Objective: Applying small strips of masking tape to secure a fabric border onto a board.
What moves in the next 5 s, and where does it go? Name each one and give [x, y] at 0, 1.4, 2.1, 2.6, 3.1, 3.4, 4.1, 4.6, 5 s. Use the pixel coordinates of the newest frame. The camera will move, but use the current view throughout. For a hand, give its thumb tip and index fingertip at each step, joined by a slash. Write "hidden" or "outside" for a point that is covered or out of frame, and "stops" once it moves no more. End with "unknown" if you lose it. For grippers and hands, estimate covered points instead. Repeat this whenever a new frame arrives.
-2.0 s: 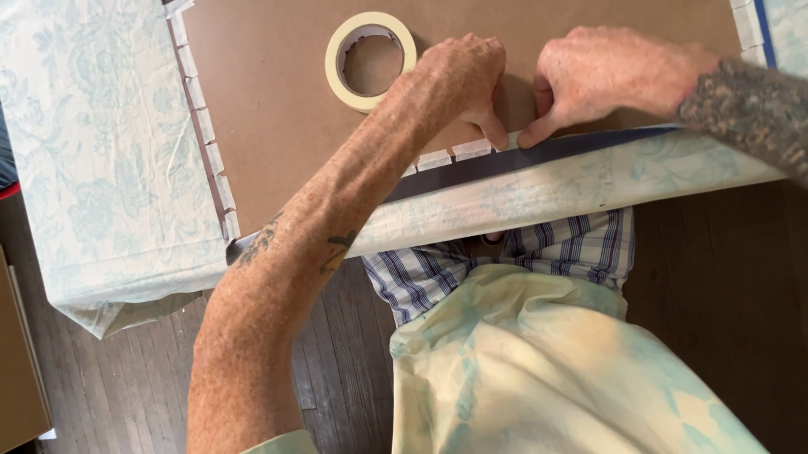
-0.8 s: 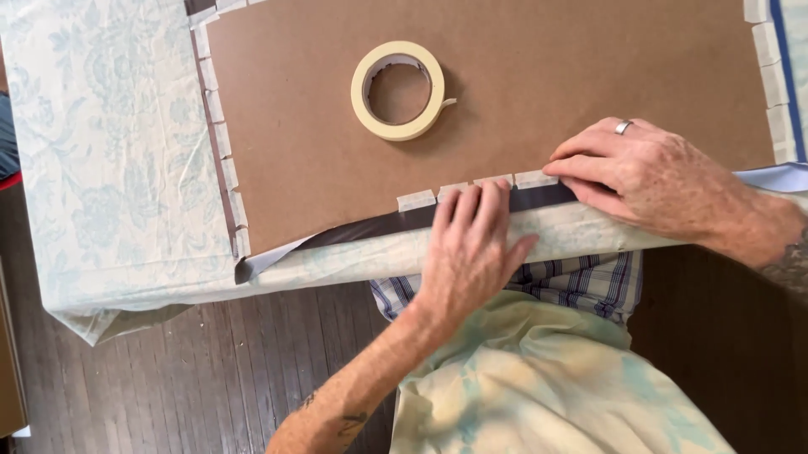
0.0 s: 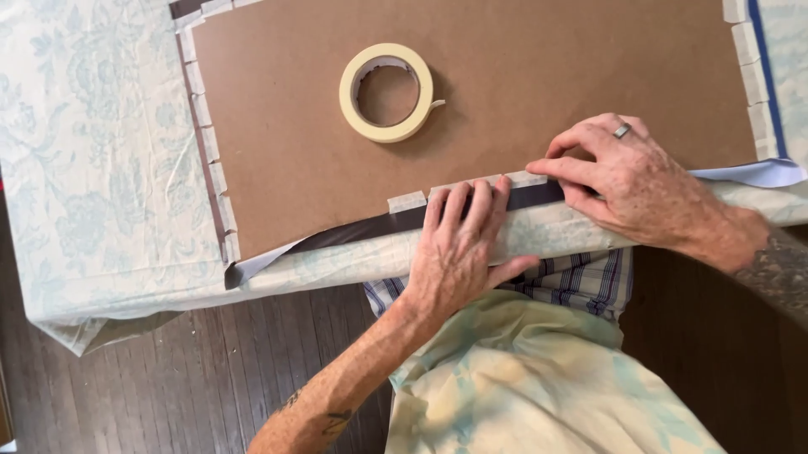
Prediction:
roll of masking tape: [386, 92] [386, 92] [386, 91] [398, 100] [407, 103] [421, 75] [403, 89] stops
small strip of masking tape: hidden hidden hidden [465, 118] [492, 105] [530, 127] [641, 190] [616, 151] [585, 183]
left hand: [541, 260]/[500, 177] [544, 244]/[511, 189] [414, 152]/[406, 101] [444, 122]/[446, 109] [456, 109]/[453, 116] [455, 88]/[455, 90] [606, 189]/[594, 146] [616, 155]/[612, 154] [579, 176]/[577, 178]
right hand: [565, 181]/[534, 165] [575, 158]/[533, 147] [439, 143]/[433, 82] [484, 116]/[474, 89] [472, 109]/[478, 104] [478, 129]/[490, 119] [647, 202]/[652, 164] [620, 163]/[622, 145] [600, 187]/[604, 153]

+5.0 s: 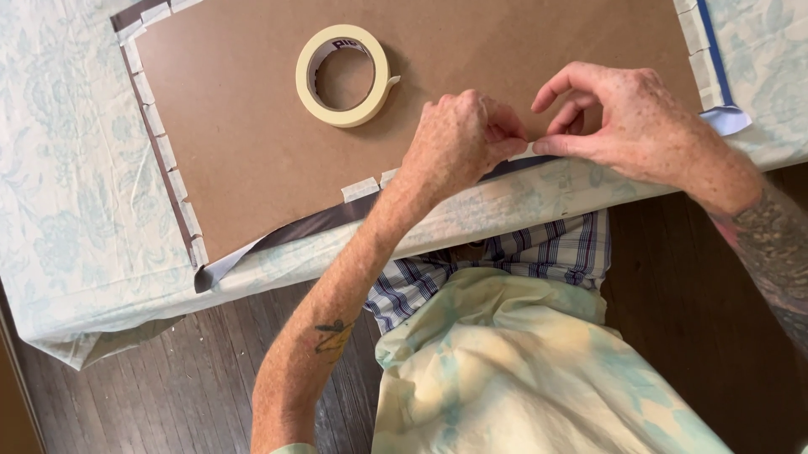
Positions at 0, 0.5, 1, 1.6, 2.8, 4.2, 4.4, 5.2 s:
left hand: [521, 143]/[519, 146] [511, 143]/[510, 146] [508, 145]/[508, 147] [510, 144]/[505, 145] [514, 161]/[511, 142] [504, 144]/[497, 151] [500, 142]/[492, 149] [499, 146]/[494, 142]
right hand: [537, 152]/[539, 117] [527, 150]/[532, 118] [522, 153]/[529, 118] [518, 154]/[526, 126] [537, 155]/[530, 137] [530, 153]/[543, 137] [523, 148]/[561, 146] [522, 145]/[545, 142]

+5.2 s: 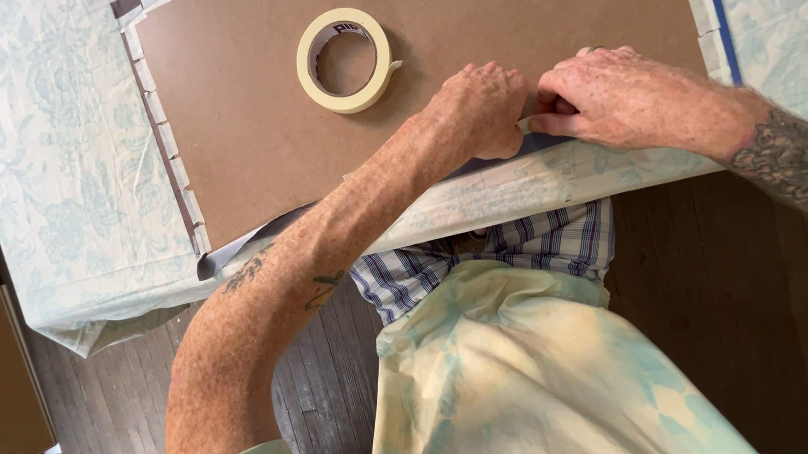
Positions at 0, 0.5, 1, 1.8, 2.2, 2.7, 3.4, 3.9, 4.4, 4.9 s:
roll of masking tape: [343, 59] [343, 59] [343, 59] [343, 59] [343, 59] [343, 59] [343, 59] [345, 54] [349, 62] [368, 69]
small strip of masking tape: hidden hidden hidden hidden hidden hidden hidden hidden [395, 78] [443, 71]
left hand: [502, 129]/[498, 125] [510, 123]/[510, 115] [513, 141]/[499, 72] [485, 88]/[493, 80] [522, 192]/[504, 131] [533, 196]/[504, 134] [523, 190]/[489, 137] [391, 132]/[357, 62] [375, 90]/[386, 62] [416, 81]/[420, 74]
right hand: [526, 127]/[550, 124] [527, 127]/[547, 125] [537, 128]/[562, 116] [571, 102]/[580, 93] [567, 161]/[526, 119] [711, 60]/[711, 10] [535, 159]/[514, 138] [432, 109]/[420, 44] [415, 78]/[409, 53] [429, 78]/[431, 65]

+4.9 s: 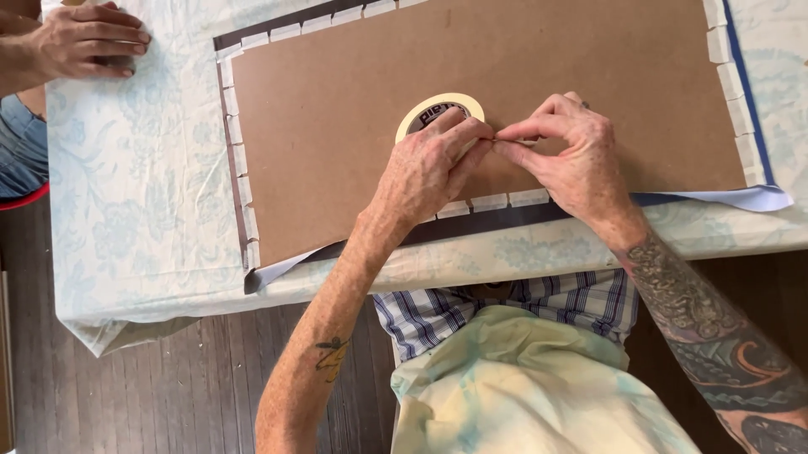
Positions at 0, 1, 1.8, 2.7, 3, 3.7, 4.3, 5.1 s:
roll of masking tape: [441, 127] [432, 111] stops
small strip of masking tape: [511, 140] hidden [646, 201] [624, 193] stops
left hand: [491, 145]/[493, 140] [539, 162]/[533, 109] [638, 200]/[644, 187] [616, 191]/[624, 176] [613, 189]/[619, 175] [610, 188]/[621, 172] [618, 193]/[624, 176] [595, 191]/[619, 184]
right hand: [498, 143]/[501, 134] [603, 285]/[601, 259] [648, 217]/[653, 173] [633, 196]/[641, 169] [631, 197]/[638, 174] [625, 194]/[640, 193] [619, 194]/[638, 186] [637, 197]/[637, 189]

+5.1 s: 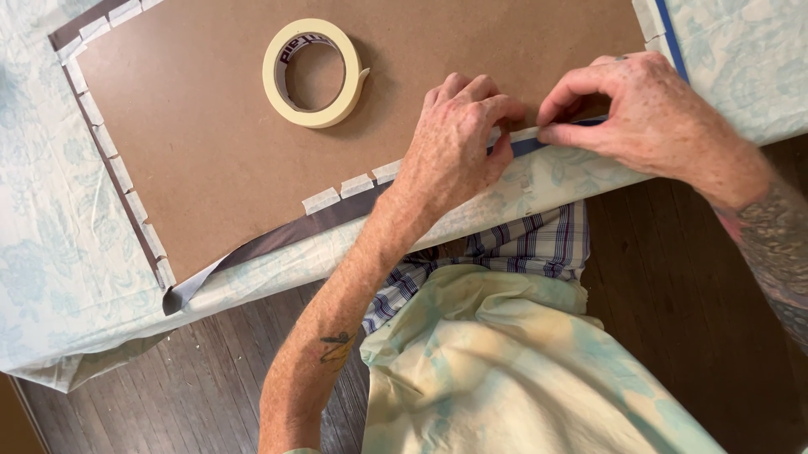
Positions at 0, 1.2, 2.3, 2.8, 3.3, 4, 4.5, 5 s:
small strip of masking tape: [525, 134] [526, 131] hidden hidden [532, 124] [538, 120] [522, 134] [522, 134]
left hand: [501, 135]/[525, 122] [522, 131]/[506, 137] [523, 128]/[521, 115] [518, 123]/[522, 110] [521, 143]/[488, 111] [531, 115]/[493, 112] [514, 118]/[502, 96] [507, 187]/[486, 113]
right hand: [543, 135]/[542, 125] [538, 140]/[551, 119] [531, 125]/[558, 131] [534, 124]/[553, 127] [546, 127]/[578, 109] [546, 120]/[582, 97] [576, 96]/[565, 90] [652, 72]/outside

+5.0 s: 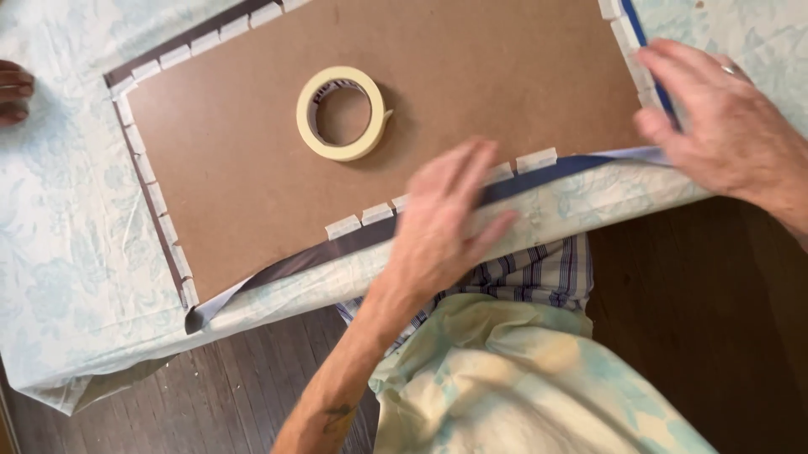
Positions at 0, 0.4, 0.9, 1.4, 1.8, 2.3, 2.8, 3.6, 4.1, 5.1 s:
roll of masking tape: [341, 112] [341, 112] [341, 112] [341, 112] [323, 116] [339, 123] [337, 126] [331, 133] [318, 117] [328, 125]
brown board with fabric border: [389, 111] [397, 109] [373, 117] [356, 109] stops
small strip of masking tape: hidden hidden hidden hidden hidden hidden [363, 143] [392, 128] [485, 122] [694, 107]
left hand: [516, 213]/[496, 147] [185, 250]/[166, 245] [120, 258]/[133, 255] [219, 224]/[175, 203] [325, 160]/[319, 119] [350, 169]/[344, 130] [355, 167]/[349, 125] [362, 139]/[363, 134] [368, 121]/[369, 103] [583, 165]/[597, 161]
right hand: [644, 115]/[641, 48] [669, 74]/[672, 40] [634, 109]/[635, 69] [528, 137]/[520, 79] [344, 149]/[335, 117] [359, 136]/[353, 124] [362, 147]/[364, 131] [374, 131]/[374, 121] [386, 258]/[371, 252] [632, 190]/[723, 98]

